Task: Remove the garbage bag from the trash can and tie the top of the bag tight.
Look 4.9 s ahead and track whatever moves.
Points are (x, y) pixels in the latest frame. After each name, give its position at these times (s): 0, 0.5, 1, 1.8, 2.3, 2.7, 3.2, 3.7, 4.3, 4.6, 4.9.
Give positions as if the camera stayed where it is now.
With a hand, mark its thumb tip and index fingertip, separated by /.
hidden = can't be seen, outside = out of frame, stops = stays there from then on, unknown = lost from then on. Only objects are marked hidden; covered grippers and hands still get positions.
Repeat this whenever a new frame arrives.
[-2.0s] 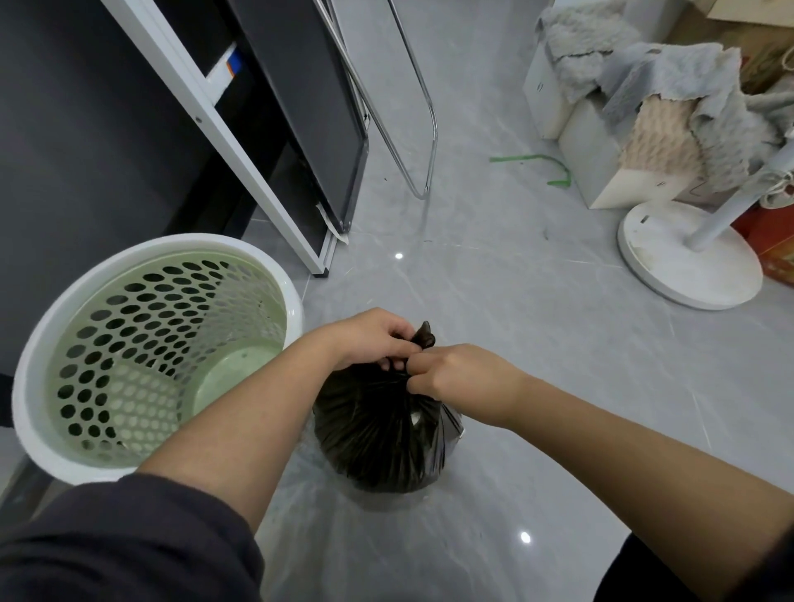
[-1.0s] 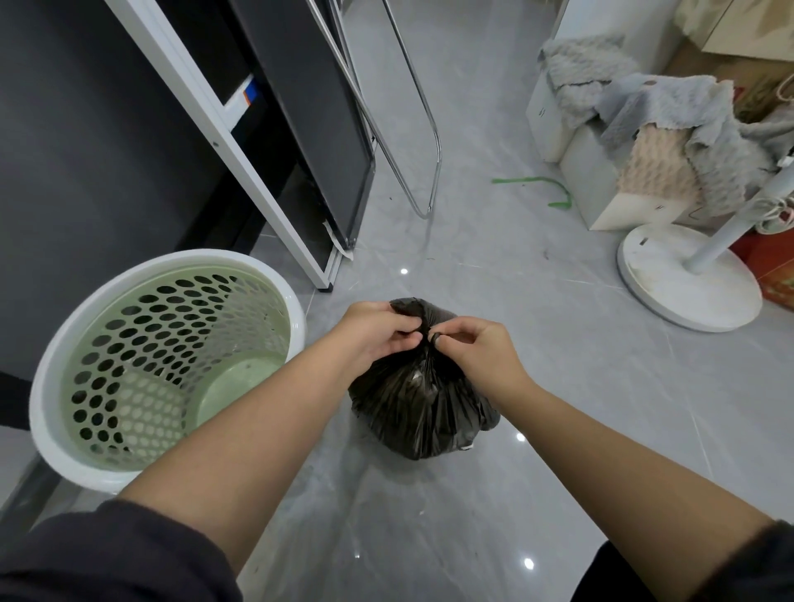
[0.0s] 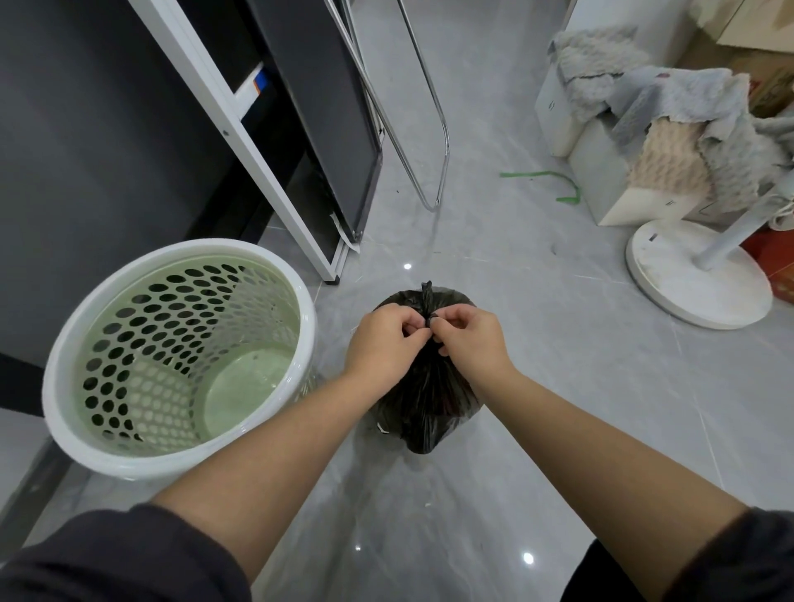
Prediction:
black garbage bag: (426, 379) (418, 376) (415, 391) (408, 387) (411, 396) (408, 402) (417, 379) (567, 278) hidden hidden hidden
left hand: (429, 328)/(428, 330) (413, 327)/(415, 328) (421, 329)/(421, 330) (416, 337)/(418, 331) (414, 339)/(416, 339) (411, 357)/(413, 345) (409, 342)/(416, 335) (574, 176)/(568, 145) unknown
right hand: (436, 320)/(431, 318) (423, 330)/(427, 336) (432, 322)/(423, 327) (426, 332)/(420, 335) (414, 363)/(428, 360) (418, 358)/(426, 367) (428, 344)/(427, 349) (599, 198)/(552, 202) unknown

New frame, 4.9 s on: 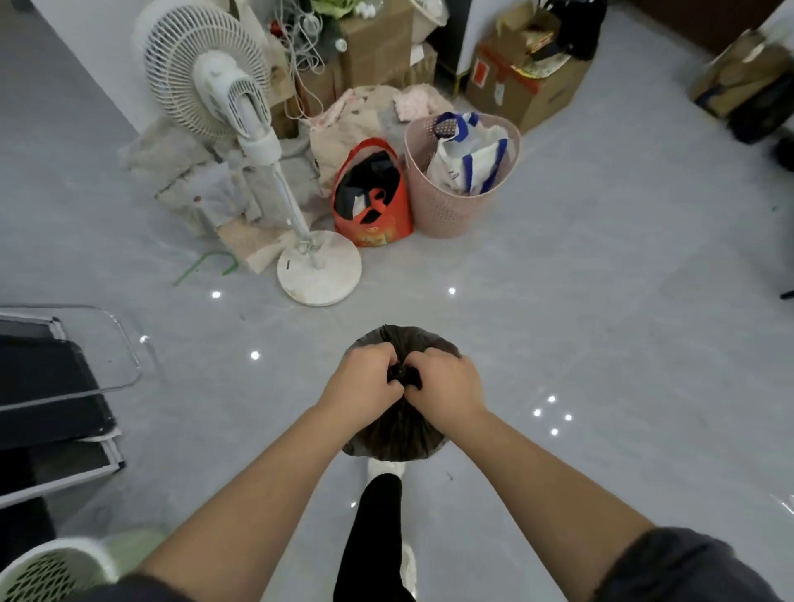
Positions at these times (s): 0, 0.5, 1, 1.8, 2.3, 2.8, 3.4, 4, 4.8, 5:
black garbage bag: (398, 397) (494, 276) (613, 212) (740, 94) outside outside outside outside stops
left hand: (392, 377)/(393, 369) (505, 246)/(508, 242) (632, 177)/(632, 169) (767, 63)/(771, 55) outside outside outside outside outside outside
right hand: (410, 381)/(405, 369) (517, 260)/(508, 252) (637, 184)/(625, 185) (764, 75)/(768, 81) outside outside outside outside outside outside

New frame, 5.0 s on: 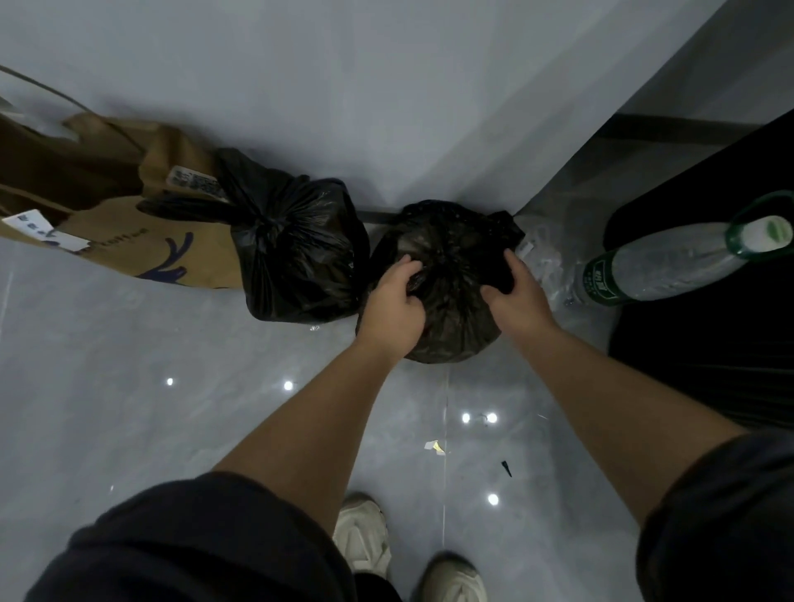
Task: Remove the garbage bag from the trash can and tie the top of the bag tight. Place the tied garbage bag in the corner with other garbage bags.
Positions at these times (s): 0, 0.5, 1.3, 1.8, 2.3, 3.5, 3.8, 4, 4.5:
left hand: (407, 299)/(416, 264) (414, 295)/(389, 262) outside unknown
right hand: (482, 287)/(504, 249) (465, 304)/(492, 267) (454, 561)/(462, 496) unknown

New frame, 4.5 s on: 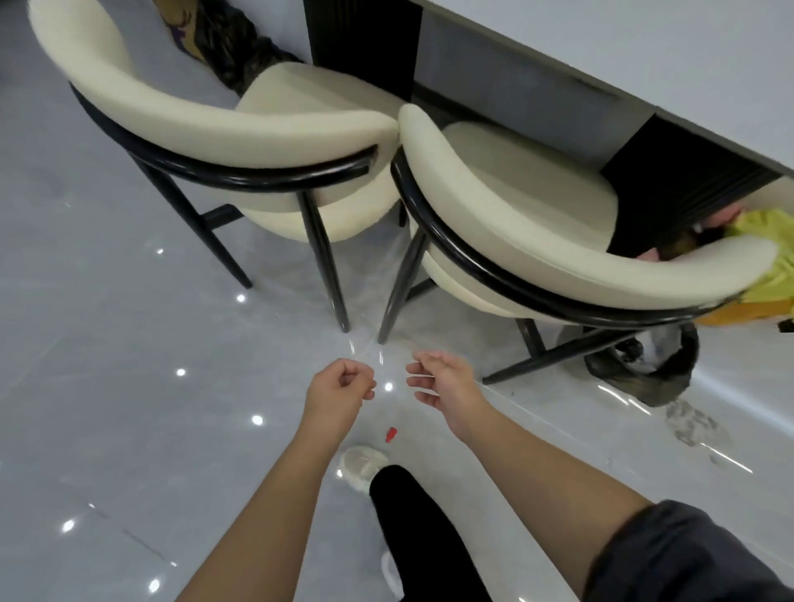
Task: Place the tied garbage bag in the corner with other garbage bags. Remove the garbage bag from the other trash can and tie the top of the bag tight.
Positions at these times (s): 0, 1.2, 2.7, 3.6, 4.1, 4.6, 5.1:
black garbage bag: (641, 360) (641, 360) (635, 380) (634, 384) (644, 381) (644, 377) (645, 383)
left hand: (368, 372)/(372, 376) (639, 434)/(651, 439) (587, 387)/(595, 395) (574, 358)/(575, 359) (580, 356)/(575, 354) (594, 354)/(592, 362) (622, 360)/(625, 362)
right hand: (420, 358)/(412, 357) (677, 413)/(670, 414) (680, 363)/(675, 371) (684, 363)/(683, 365) (709, 350)/(708, 366) (693, 362)/(692, 360) (662, 371)/(667, 380)

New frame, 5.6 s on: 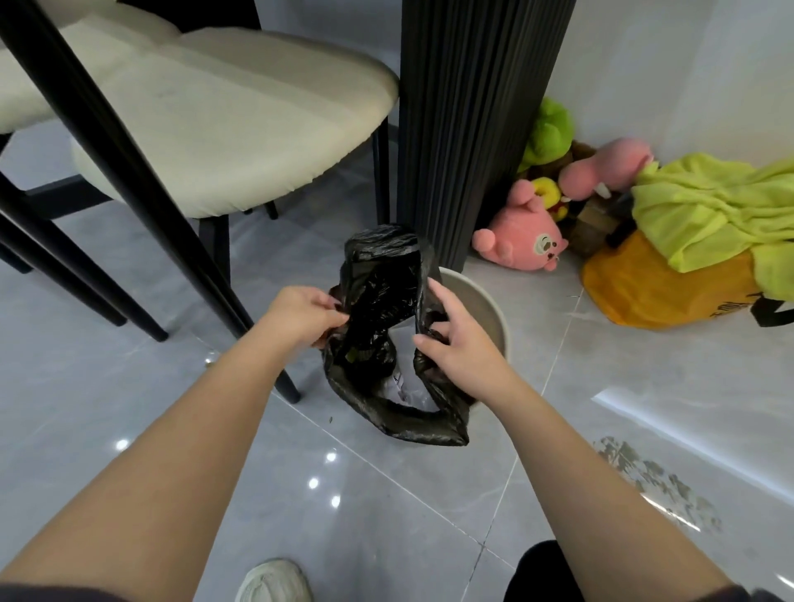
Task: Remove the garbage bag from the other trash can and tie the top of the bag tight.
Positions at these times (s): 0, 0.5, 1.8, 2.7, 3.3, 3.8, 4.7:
black garbage bag: (397, 338) (397, 348) (453, 260) (499, 166) (413, 169) (349, 306) (346, 411)
left hand: (348, 317)/(345, 305) (368, 380)/(372, 385) (398, 335)/(377, 321) (482, 290)/(439, 204) (398, 238)/(408, 180) (283, 274)/(307, 279) (301, 375)/(320, 366)
right hand: (413, 335)/(424, 277) (384, 355)/(356, 306) (486, 204)/(474, 210) (541, 12)/(517, 21) outside/(365, 4) (374, 212)/(366, 223) (384, 330)/(375, 338)

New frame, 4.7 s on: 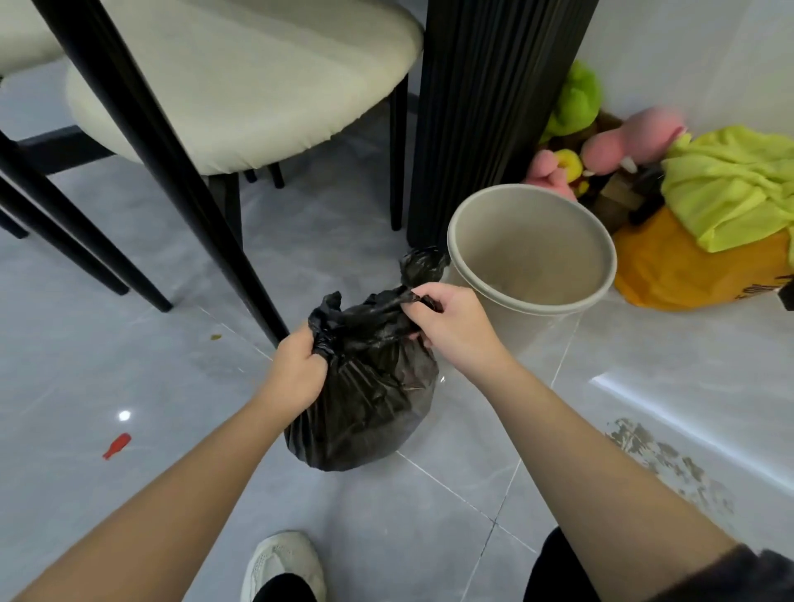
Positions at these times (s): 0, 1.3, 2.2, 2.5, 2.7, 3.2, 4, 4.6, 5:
black garbage bag: (365, 385) (389, 382) (368, 394) (376, 388) (383, 376) (406, 395) (406, 392) (411, 399) (424, 412)
left hand: (317, 347)/(336, 338) (361, 331)/(382, 313) (329, 304)/(339, 300) (337, 310)/(351, 311) (335, 309)/(338, 318) (369, 307)/(374, 306) (382, 374)/(373, 357) (391, 386)/(390, 382) (401, 393)/(394, 344)
right hand: (407, 301)/(397, 310) (434, 306)/(427, 290) (421, 351)/(420, 328) (444, 319)/(428, 316) (447, 293)/(431, 285) (374, 367)/(375, 323) (392, 316)/(389, 344) (414, 369)/(428, 362) (443, 361)/(444, 359)

